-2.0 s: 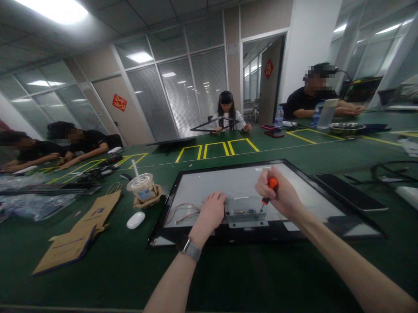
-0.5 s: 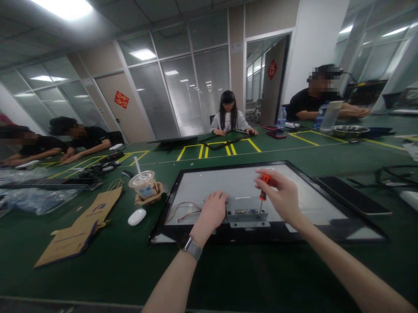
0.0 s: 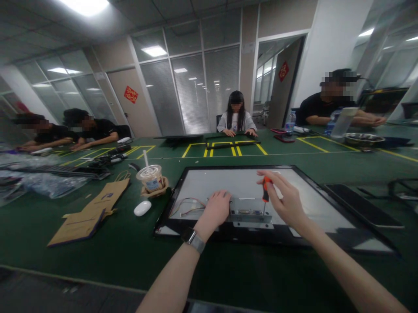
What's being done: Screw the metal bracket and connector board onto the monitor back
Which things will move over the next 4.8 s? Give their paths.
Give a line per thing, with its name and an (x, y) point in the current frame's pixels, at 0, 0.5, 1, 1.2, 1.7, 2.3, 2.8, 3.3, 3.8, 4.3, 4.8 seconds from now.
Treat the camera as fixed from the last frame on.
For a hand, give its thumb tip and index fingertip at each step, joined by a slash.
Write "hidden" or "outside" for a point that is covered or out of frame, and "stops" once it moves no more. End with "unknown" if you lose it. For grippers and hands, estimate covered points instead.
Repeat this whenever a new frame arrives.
orange and black screwdriver: (266, 190) (267, 196) (267, 198) (273, 205) (270, 209) (258, 192) (250, 191) (248, 191) (247, 194) stops
right hand: (268, 185)/(258, 176) (269, 193)/(259, 180) (275, 200)/(260, 189) (275, 207)/(270, 206) (261, 197)/(269, 201) (265, 189)/(255, 186) (249, 187)/(248, 189) (248, 187)/(246, 188) (247, 189)/(244, 191) (247, 189)/(245, 189) (246, 195)/(242, 194)

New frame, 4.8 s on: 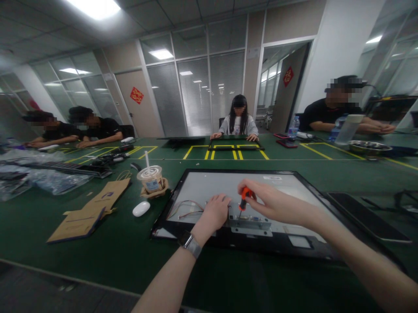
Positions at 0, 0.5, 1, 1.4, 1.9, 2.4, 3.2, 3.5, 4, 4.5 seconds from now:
orange and black screwdriver: (244, 199) (243, 202) (250, 198) (251, 200) (249, 200) (250, 199) (252, 199) (250, 201) (251, 205) (253, 202)
right hand: (245, 200)/(240, 199) (243, 197)/(235, 193) (257, 186)/(248, 188) (258, 190)/(249, 189) (255, 192)/(245, 188) (255, 196)/(245, 184) (254, 195)/(247, 183) (255, 197)/(247, 191) (251, 198)/(248, 196) (255, 195)/(250, 193)

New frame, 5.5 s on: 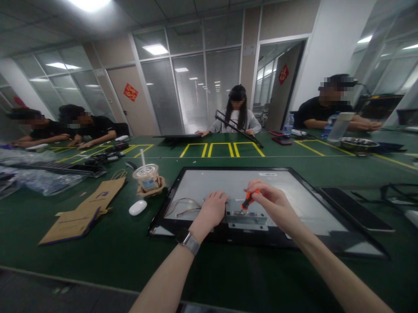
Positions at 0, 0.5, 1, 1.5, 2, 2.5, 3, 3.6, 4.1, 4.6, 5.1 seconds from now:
right hand: (253, 194)/(248, 194) (252, 190)/(246, 185) (251, 192)/(246, 187) (258, 186)/(249, 186) (256, 188)/(246, 185) (251, 191)/(245, 190) (255, 188)/(245, 184) (255, 190)/(245, 183) (252, 195)/(247, 185) (256, 191)/(247, 180) (254, 190)/(246, 184)

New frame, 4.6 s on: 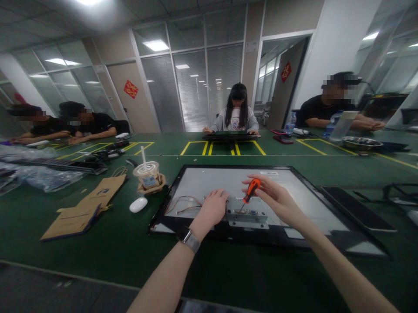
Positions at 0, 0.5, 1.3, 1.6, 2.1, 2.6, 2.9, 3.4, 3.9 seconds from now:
right hand: (257, 189)/(248, 178) (255, 188)/(247, 182) (258, 187)/(249, 182) (256, 190)/(249, 188) (258, 187)/(249, 183) stops

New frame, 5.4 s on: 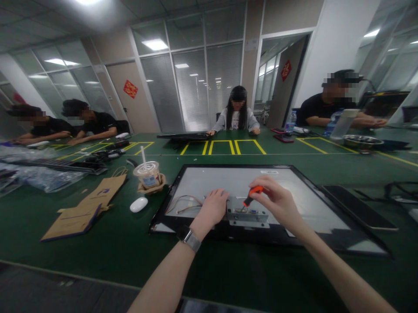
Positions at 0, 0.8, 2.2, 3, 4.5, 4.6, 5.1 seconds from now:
right hand: (251, 194)/(248, 189) (251, 193)/(247, 180) (258, 186)/(251, 182) (257, 187)/(248, 182) (255, 191)/(250, 189) (256, 190)/(248, 187) (253, 191)/(250, 188)

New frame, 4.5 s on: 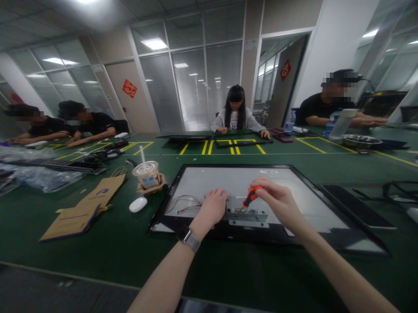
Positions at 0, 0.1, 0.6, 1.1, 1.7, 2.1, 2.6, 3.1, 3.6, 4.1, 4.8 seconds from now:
right hand: (254, 190)/(250, 189) (255, 190)/(247, 187) (252, 191)/(250, 187) (257, 186)/(247, 181) (253, 191)/(252, 190) (257, 185)/(248, 182) (254, 189)/(254, 193) (259, 185)/(250, 184) (253, 192)/(253, 193) (256, 186)/(247, 179) (257, 188)/(248, 184)

